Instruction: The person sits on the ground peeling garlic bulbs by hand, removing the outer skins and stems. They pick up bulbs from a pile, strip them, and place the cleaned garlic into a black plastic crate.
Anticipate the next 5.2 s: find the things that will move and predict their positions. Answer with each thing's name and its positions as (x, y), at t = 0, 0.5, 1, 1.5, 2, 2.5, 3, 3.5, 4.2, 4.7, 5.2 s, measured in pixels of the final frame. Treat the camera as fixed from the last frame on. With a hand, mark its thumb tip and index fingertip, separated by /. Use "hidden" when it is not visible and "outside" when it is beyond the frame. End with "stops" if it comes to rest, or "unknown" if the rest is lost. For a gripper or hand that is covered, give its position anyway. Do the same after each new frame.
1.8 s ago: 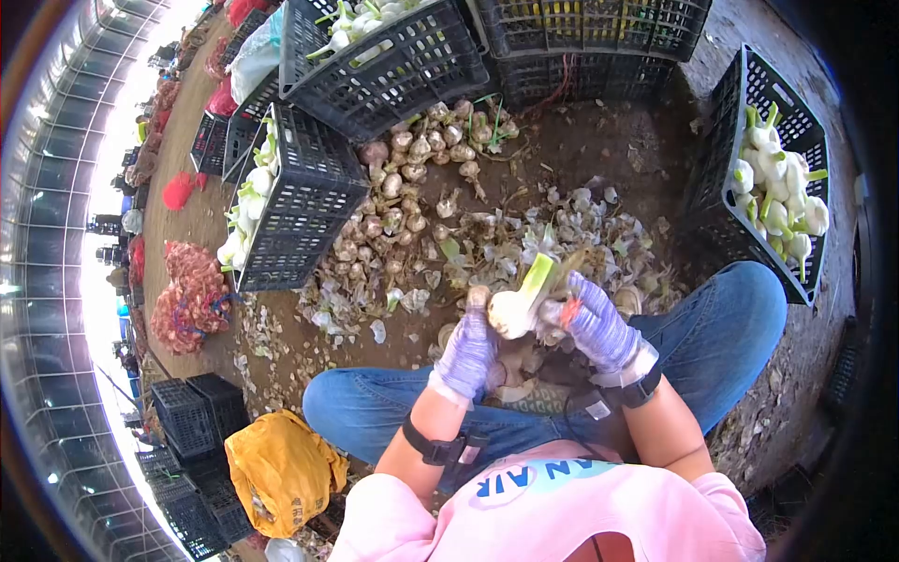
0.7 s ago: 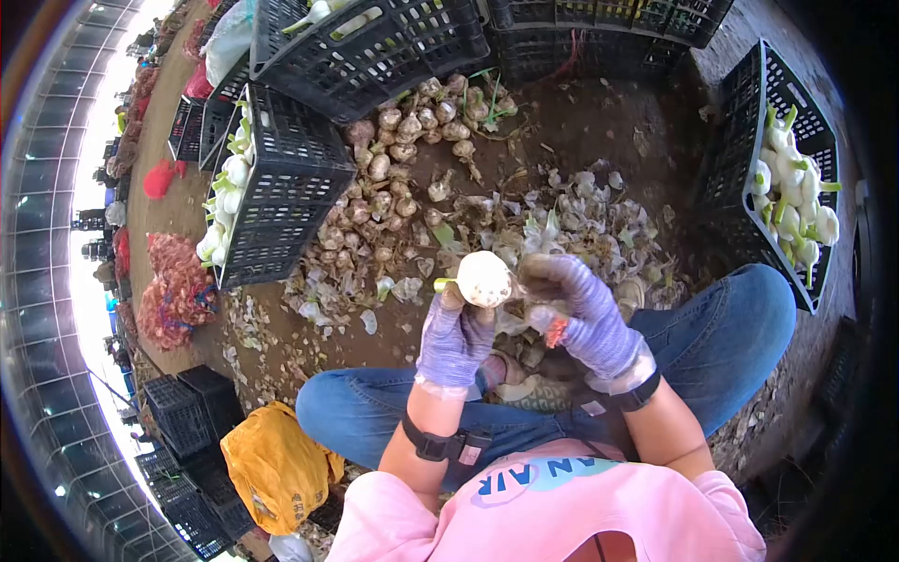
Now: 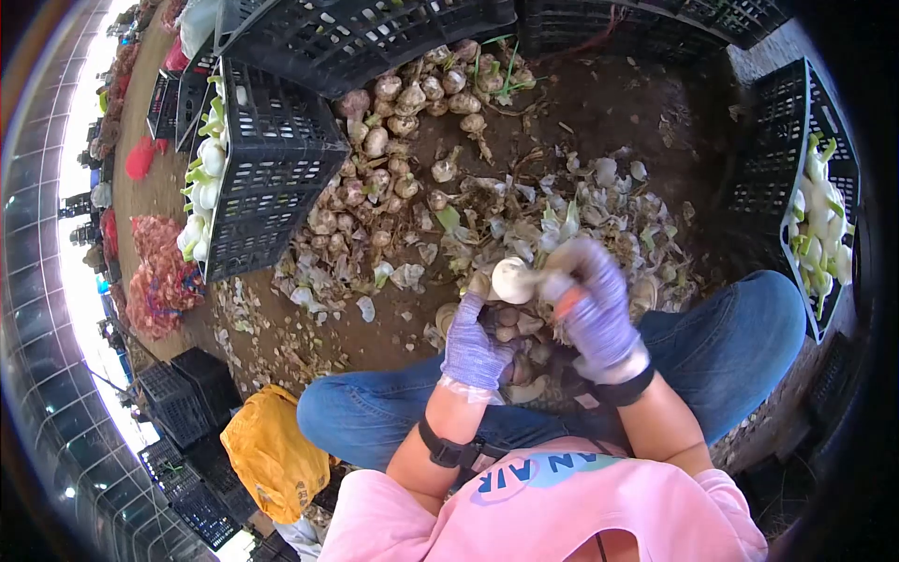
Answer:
garlic bulb with thick green stem: (513, 280) (439, 239) (502, 309) (525, 393) (518, 404) (530, 430) (521, 432) (512, 420) (524, 458) (542, 420) (539, 411)
garlic bulb with thin stem: (437, 200) (436, 199) (503, 252) (545, 357) (552, 358) (546, 332) (543, 345) (521, 346) (547, 418) (529, 357) (543, 319)
left hand: (471, 276)/(502, 274) (434, 212)/(427, 196) (524, 277)/(501, 223) (561, 393)/(542, 347) (566, 400)/(543, 343) (537, 365)/(533, 317) (553, 384)/(537, 308) (503, 377)/(497, 344) (534, 442)/(545, 423) (520, 361)/(520, 331) (523, 344)/(517, 321)
right hand: (550, 281)/(558, 262) (545, 260)/(545, 243) (556, 270)/(546, 247) (586, 370)/(570, 347) (599, 381)/(575, 351) (584, 356)/(574, 329) (644, 363)/(604, 341) (712, 300)/(706, 271) (593, 416)/(572, 392) (578, 403)/(574, 388) (586, 365)/(589, 325)

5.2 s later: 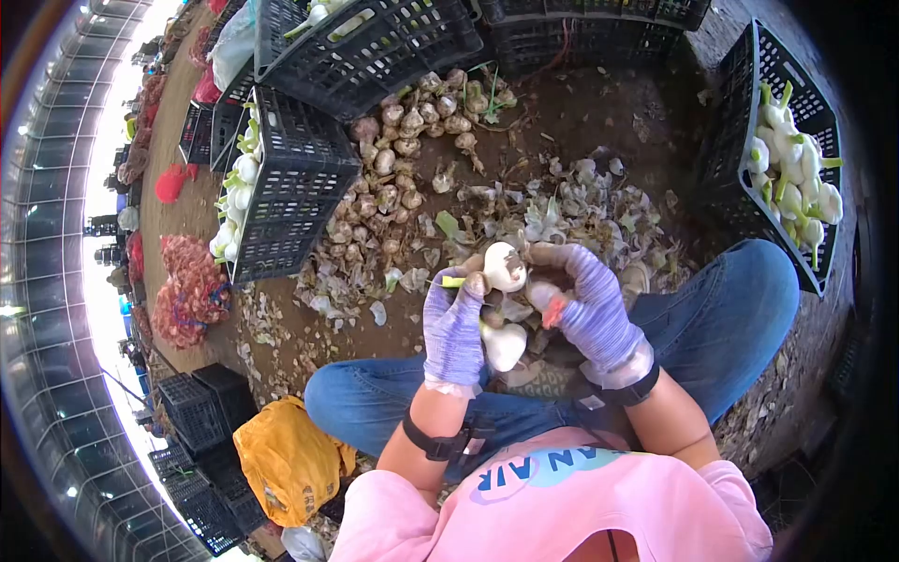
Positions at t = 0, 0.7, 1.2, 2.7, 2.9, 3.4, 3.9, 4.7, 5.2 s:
garlic bulb with thick green stem: (504, 346) (489, 320) (493, 349) hidden hidden hidden hidden hidden hidden
garlic bulb with short stem: (442, 183) (442, 183) (442, 183) (515, 258) (522, 290) (516, 301) (514, 295) (503, 288) (486, 277)
left hand: (479, 276)/(479, 266) (503, 302)/(492, 285) (463, 280)/(468, 273) (522, 272)/(513, 228) (529, 316)/(513, 263) (531, 331)/(505, 273) (507, 299)/(498, 253) (484, 294)/(503, 261) (464, 285)/(458, 250)
right hand: (536, 291)/(537, 259) (536, 293)/(531, 277) (544, 269)/(538, 266) (535, 241)/(536, 222) (548, 260)/(531, 251) (545, 303)/(539, 294) (539, 298)/(525, 277) (569, 300)/(536, 285) (629, 227)/(614, 208)

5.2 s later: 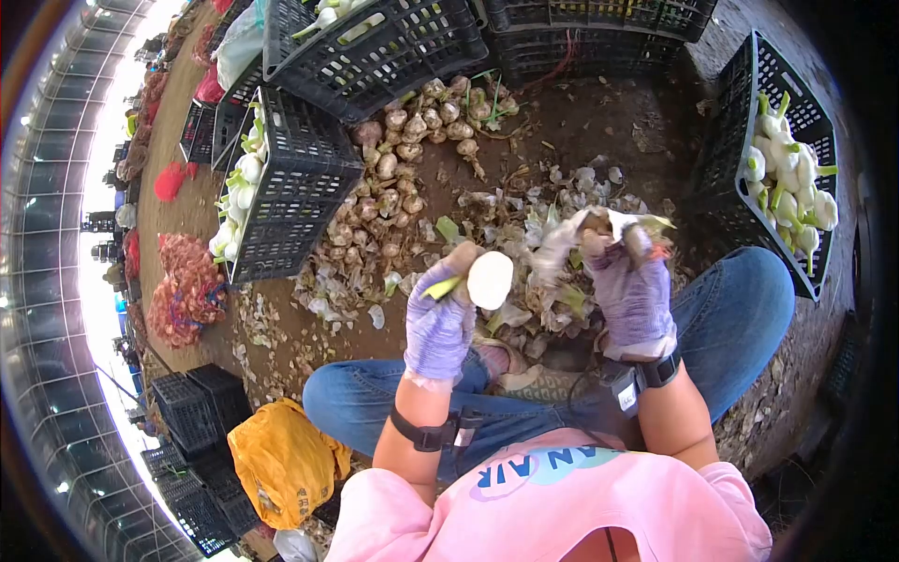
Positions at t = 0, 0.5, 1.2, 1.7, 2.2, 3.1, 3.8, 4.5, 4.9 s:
garlic bulb with short stem: (489, 280) (457, 277) (440, 237) (503, 308) (529, 353) (504, 334) (493, 327) (508, 334) (501, 360)
small garlic bulb: hidden hidden (443, 224) (524, 276) (538, 302) (518, 297) (520, 290) (524, 310) (531, 331)
left hand: (469, 286)/(463, 252) (445, 250)/(448, 250) (447, 237)/(435, 227) (543, 311)/(511, 250) (543, 331)/(527, 276) (492, 279)/(517, 284) (513, 298)/(500, 273) (524, 317)/(526, 290) (517, 338)/(507, 304)
right hand: (629, 232)/(615, 214) (540, 297)/(543, 279) (512, 270)/(507, 259) (559, 282)/(548, 263) (573, 301)/(558, 284) (551, 310)/(548, 284) (604, 248)/(580, 236) (543, 316)/(544, 297) (555, 284)/(556, 277)

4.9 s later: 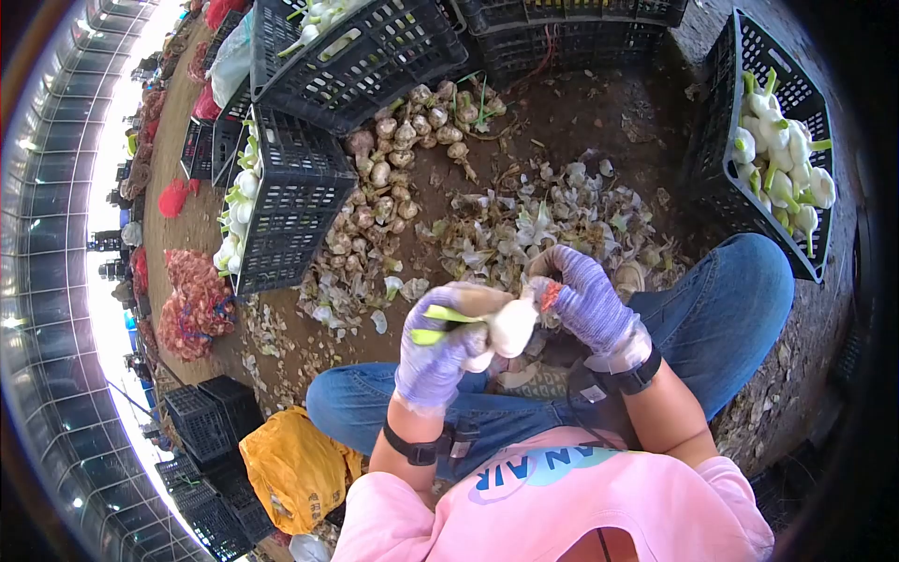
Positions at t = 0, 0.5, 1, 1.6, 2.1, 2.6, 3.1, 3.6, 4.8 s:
garlic bulb with short stem: (476, 357) (443, 275) hidden hidden hidden hidden hidden hidden hidden
small garlic bulb: (511, 327) (450, 233) hidden hidden hidden hidden hidden hidden hidden
garlic bulb with pale stem: hidden hidden hidden (446, 211) (507, 279) (494, 302) (505, 287) (501, 290) (458, 276)
left hand: (491, 334)/(481, 302) (405, 240)/(422, 224) (334, 142)/(327, 139) (437, 198)/(434, 199) (524, 309)/(498, 235) (480, 281)/(504, 272) (528, 310)/(496, 254) (473, 276)/(495, 261) (424, 269)/(438, 247)
right hand: (535, 280)/(539, 273) (559, 258)/(549, 253) (540, 257)/(536, 254) (516, 247)/(513, 239) (527, 271)/(519, 254) (534, 305)/(527, 288) (536, 290)/(523, 261) (531, 304)/(520, 280) (630, 220)/(598, 194)

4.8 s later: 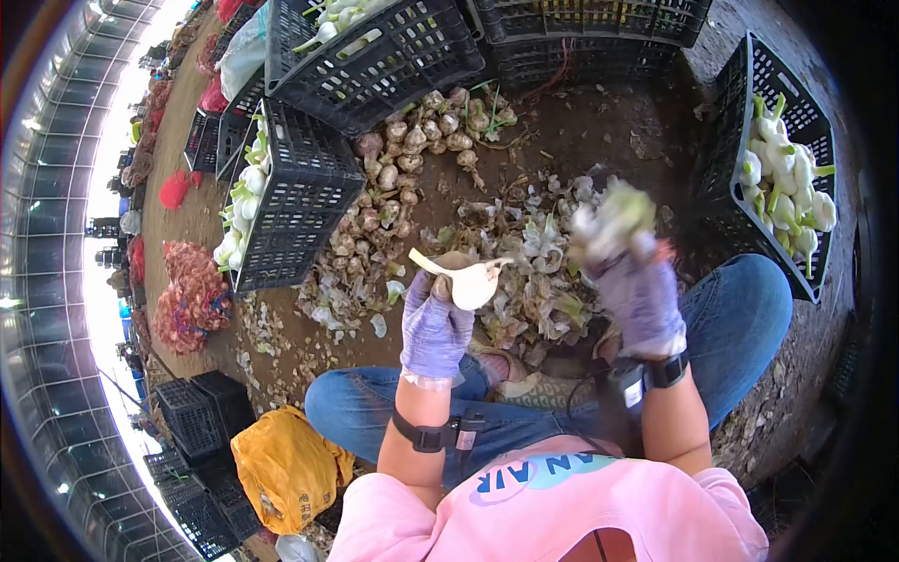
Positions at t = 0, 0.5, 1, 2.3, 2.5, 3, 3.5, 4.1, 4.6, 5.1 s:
garlic bulb with pale stem: (472, 285) (506, 322) (500, 308) hidden hidden hidden hidden hidden hidden hidden
large garlic bulb: hidden hidden hidden hidden (448, 158) (492, 248) (512, 308) (515, 294) (506, 294) (455, 284)
left hand: (438, 278)/(452, 256) (498, 296)/(519, 281) (503, 300)/(505, 281) (468, 143)/(451, 135) (469, 146)/(448, 135) (501, 239)/(474, 198) (533, 333)/(522, 285) (500, 270)/(511, 256) (505, 292)/(516, 254) (442, 259)/(466, 246)
right hand: (645, 239)/(614, 212) (529, 331)/(521, 310) (538, 293)/(530, 274) (528, 245)/(526, 239) (528, 240)/(525, 239) (540, 244)/(533, 235) (552, 298)/(542, 288) (556, 296)/(540, 266) (597, 271)/(556, 262) (615, 262)/(596, 218)

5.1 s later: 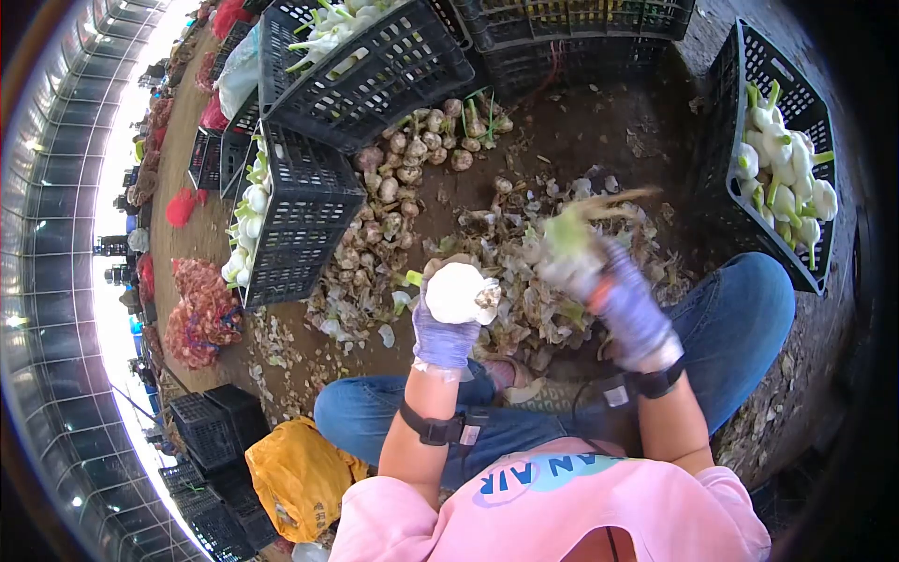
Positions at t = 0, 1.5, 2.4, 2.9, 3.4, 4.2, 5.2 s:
large garlic bulb: (457, 294) (773, 189) stops
garlic bulb with long stem: (503, 184) (500, 192) (512, 329) (517, 314) (513, 310) (506, 263) (513, 259)
left hand: (437, 273)/(461, 259) (511, 197)/(495, 180) (538, 361)/(502, 307) (496, 300)/(507, 291) (498, 318)/(514, 281) (476, 253)/(485, 239) (531, 231)/(527, 208)
right hand: (604, 271)/(586, 226) (543, 250)/(539, 244) (541, 322)/(531, 315) (541, 318)/(535, 296) (587, 278)/(548, 271) (519, 302)/(514, 300) (555, 237)/(559, 215)

